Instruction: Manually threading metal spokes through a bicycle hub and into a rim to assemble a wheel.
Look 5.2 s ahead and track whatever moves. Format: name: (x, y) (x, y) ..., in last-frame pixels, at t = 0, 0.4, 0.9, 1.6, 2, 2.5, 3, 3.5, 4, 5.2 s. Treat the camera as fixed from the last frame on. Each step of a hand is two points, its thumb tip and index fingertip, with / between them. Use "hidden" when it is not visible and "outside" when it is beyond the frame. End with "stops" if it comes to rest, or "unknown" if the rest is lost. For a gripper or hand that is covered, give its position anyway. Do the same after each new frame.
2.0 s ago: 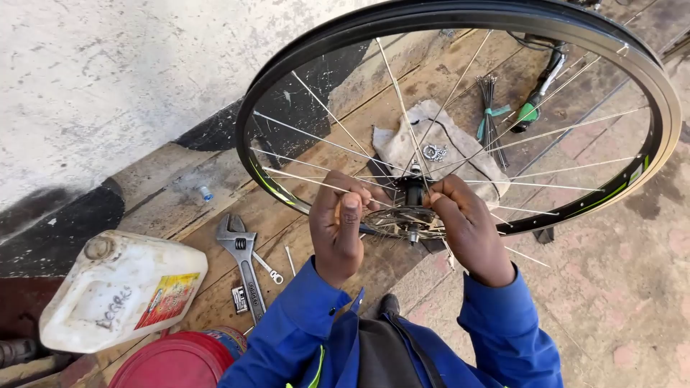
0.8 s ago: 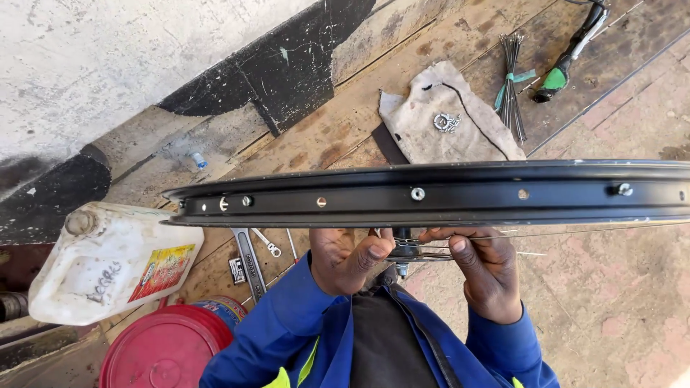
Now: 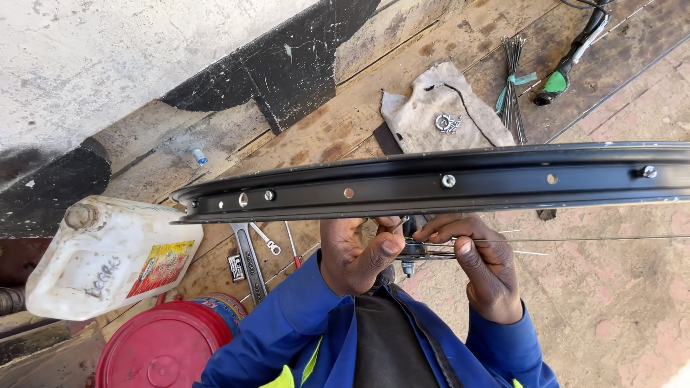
black bicycle wheel with hub and spokes: (426, 188) (427, 187) (429, 184) (443, 176) (448, 173) (454, 169) (454, 160) (463, 155) (456, 142) (491, 233)
left hand: (402, 235)/(396, 220) (403, 234)/(395, 214) (401, 237)/(387, 213) (454, 233)/(430, 222) (461, 253)/(453, 226) (455, 238)/(462, 213) (446, 263)/(422, 198) (437, 73)/outside (393, 66)/outside outside/(517, 259)
right hand: (465, 241)/(431, 246) (466, 244)/(425, 249) (456, 253)/(418, 254) (435, 237)/(425, 187) (440, 247)/(430, 182) (447, 239)/(428, 221) (462, 212)/(437, 195) (460, 175)/(434, 160) (448, 161)/(421, 152) (462, 245)/(445, 252)

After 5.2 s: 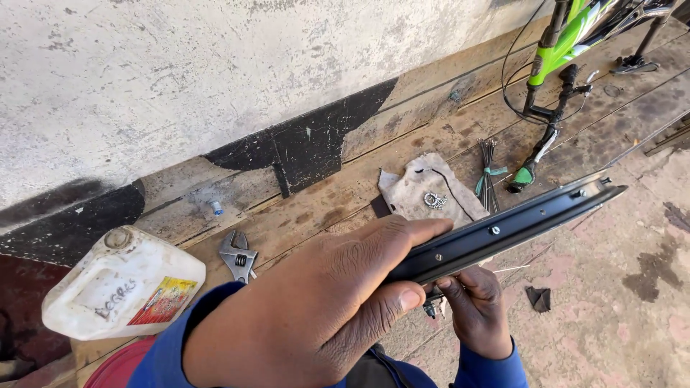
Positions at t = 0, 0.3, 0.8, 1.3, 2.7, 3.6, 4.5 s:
black bicycle wheel with hub and spokes: (453, 248) (455, 252) (467, 267) (473, 267) (463, 267) (456, 272) (410, 233)
left hand: (415, 289)/(452, 228) (423, 302)/(457, 235) (427, 321)/(461, 253) (428, 325)/(457, 254) (418, 328)/(442, 253) (415, 342)/(442, 259) (345, 265)/(406, 287)
right hand: (440, 277)/(427, 287) (440, 279)/(431, 287) (444, 286)/(429, 278) (452, 288)/(432, 277) (448, 284)/(428, 294) (437, 280)/(424, 276) (441, 244)/(401, 239)

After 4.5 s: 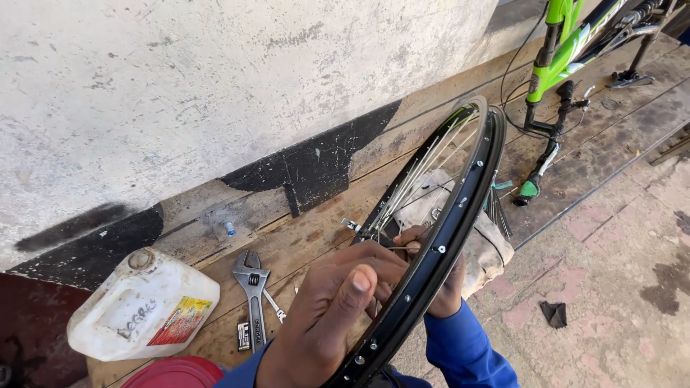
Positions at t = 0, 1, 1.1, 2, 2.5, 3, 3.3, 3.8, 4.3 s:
black bicycle wheel with hub and spokes: (420, 242) (414, 246) (411, 246) (384, 228) (382, 221) (395, 219) (401, 214) (395, 213) (403, 235)
left hand: (367, 268)/(422, 290) (404, 280)/(411, 256) (397, 279)/(406, 270) (396, 267)/(399, 263) (389, 257)/(391, 260) (401, 261)/(396, 267) (401, 259)/(405, 254) (386, 258)/(391, 253) (405, 246)/(411, 243)
right hand: (450, 254)/(412, 251) (425, 264)/(417, 244) (433, 260)/(412, 239) (457, 238)/(457, 236) (450, 228)/(451, 230) (460, 216)/(459, 221) (451, 211)/(458, 222) (462, 213)/(461, 218) (422, 278)/(418, 270)

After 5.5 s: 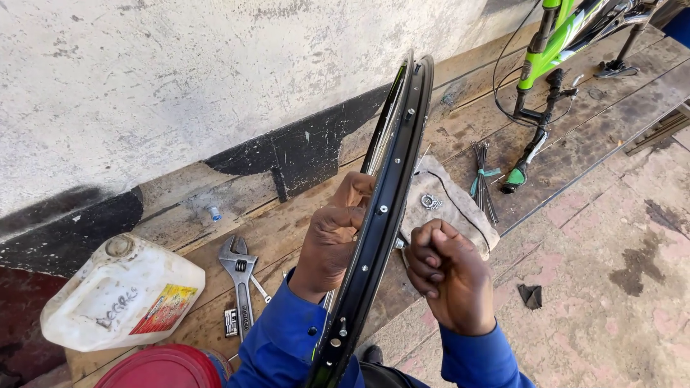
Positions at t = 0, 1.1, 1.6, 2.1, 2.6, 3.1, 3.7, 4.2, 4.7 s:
black bicycle wheel with hub and spokes: (377, 221) (384, 214) (391, 214) (392, 211) (374, 206) (377, 214) stops
small silver spoke nipple: hidden hidden hidden hidden hidden hidden (411, 301) (419, 287) (419, 278)
left hand: (386, 237)/(387, 236) (379, 238)/(384, 251) (400, 234)/(409, 234) (397, 224)/(406, 227) (377, 222)/(388, 227) (378, 228)/(389, 233) stops
right hand: (436, 236)/(424, 246) (393, 228)/(383, 249) (430, 205)/(410, 215) (395, 219)/(399, 230) (429, 269)/(423, 256) (425, 295)/(416, 283) (414, 298)/(408, 291) (417, 289)/(416, 277) (426, 278)/(415, 273)

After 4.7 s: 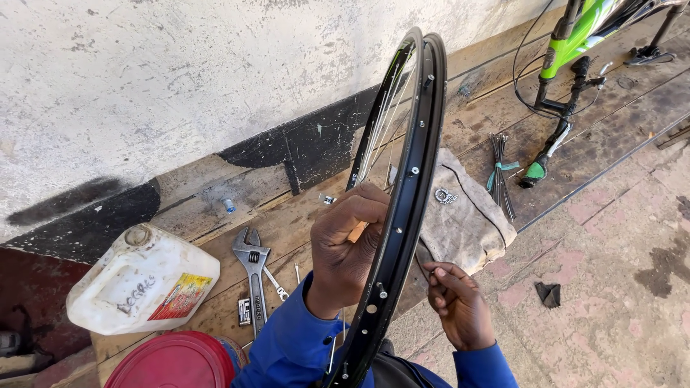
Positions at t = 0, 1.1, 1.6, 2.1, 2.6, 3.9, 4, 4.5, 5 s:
black bicycle wheel with hub and spokes: (386, 209) (378, 209) (378, 208) (375, 208) stops
small silver spoke nipple: (432, 272) (402, 235) (416, 238) (406, 235) (394, 234) (394, 241) stops
left hand: (391, 221)/(398, 227) (385, 230)/(397, 229) (389, 228)/(404, 226) (386, 228)/(402, 226) stops
right hand: (439, 272)/(428, 267) (413, 247)/(414, 243) (429, 249)/(430, 231) (414, 241)/(418, 239) (399, 231)/(421, 254) (401, 232)/(411, 252) (385, 238)/(425, 256) (400, 236)/(410, 254) (381, 243)/(412, 241)

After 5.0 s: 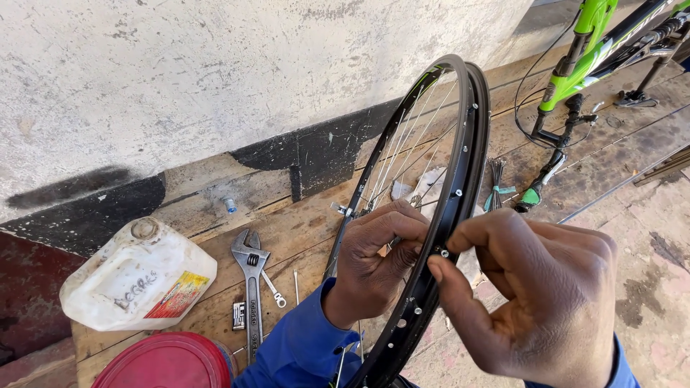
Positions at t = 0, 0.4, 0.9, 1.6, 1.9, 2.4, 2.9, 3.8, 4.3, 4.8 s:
black bicycle wheel with hub and spokes: (410, 220) (408, 219) (409, 220) (411, 220) (412, 219) (414, 218) (413, 216) (422, 220) (416, 234) (440, 234)
small silver spoke nipple: (444, 253) (442, 255) (440, 252) (444, 252) (445, 249) (443, 248) (434, 253) (430, 259) (406, 307) (422, 341)
left hand: (425, 242)/(434, 244) (424, 242)/(432, 243) (427, 246)/(437, 245) (427, 246)/(433, 246) (433, 246)/(434, 246) (431, 242)/(437, 247) (421, 239)/(422, 250) (419, 239)/(424, 241) (445, 208)/(456, 218) (458, 222)/(462, 236)
right hand: (431, 254)/(459, 255) (435, 257)/(451, 247) (447, 256)/(457, 266) (436, 246)/(461, 264) (440, 246)/(464, 262) (441, 246)/(460, 260) (451, 187)/(429, 154) (458, 173)/(439, 176) (452, 205)/(455, 201) (484, 267)/(459, 259)

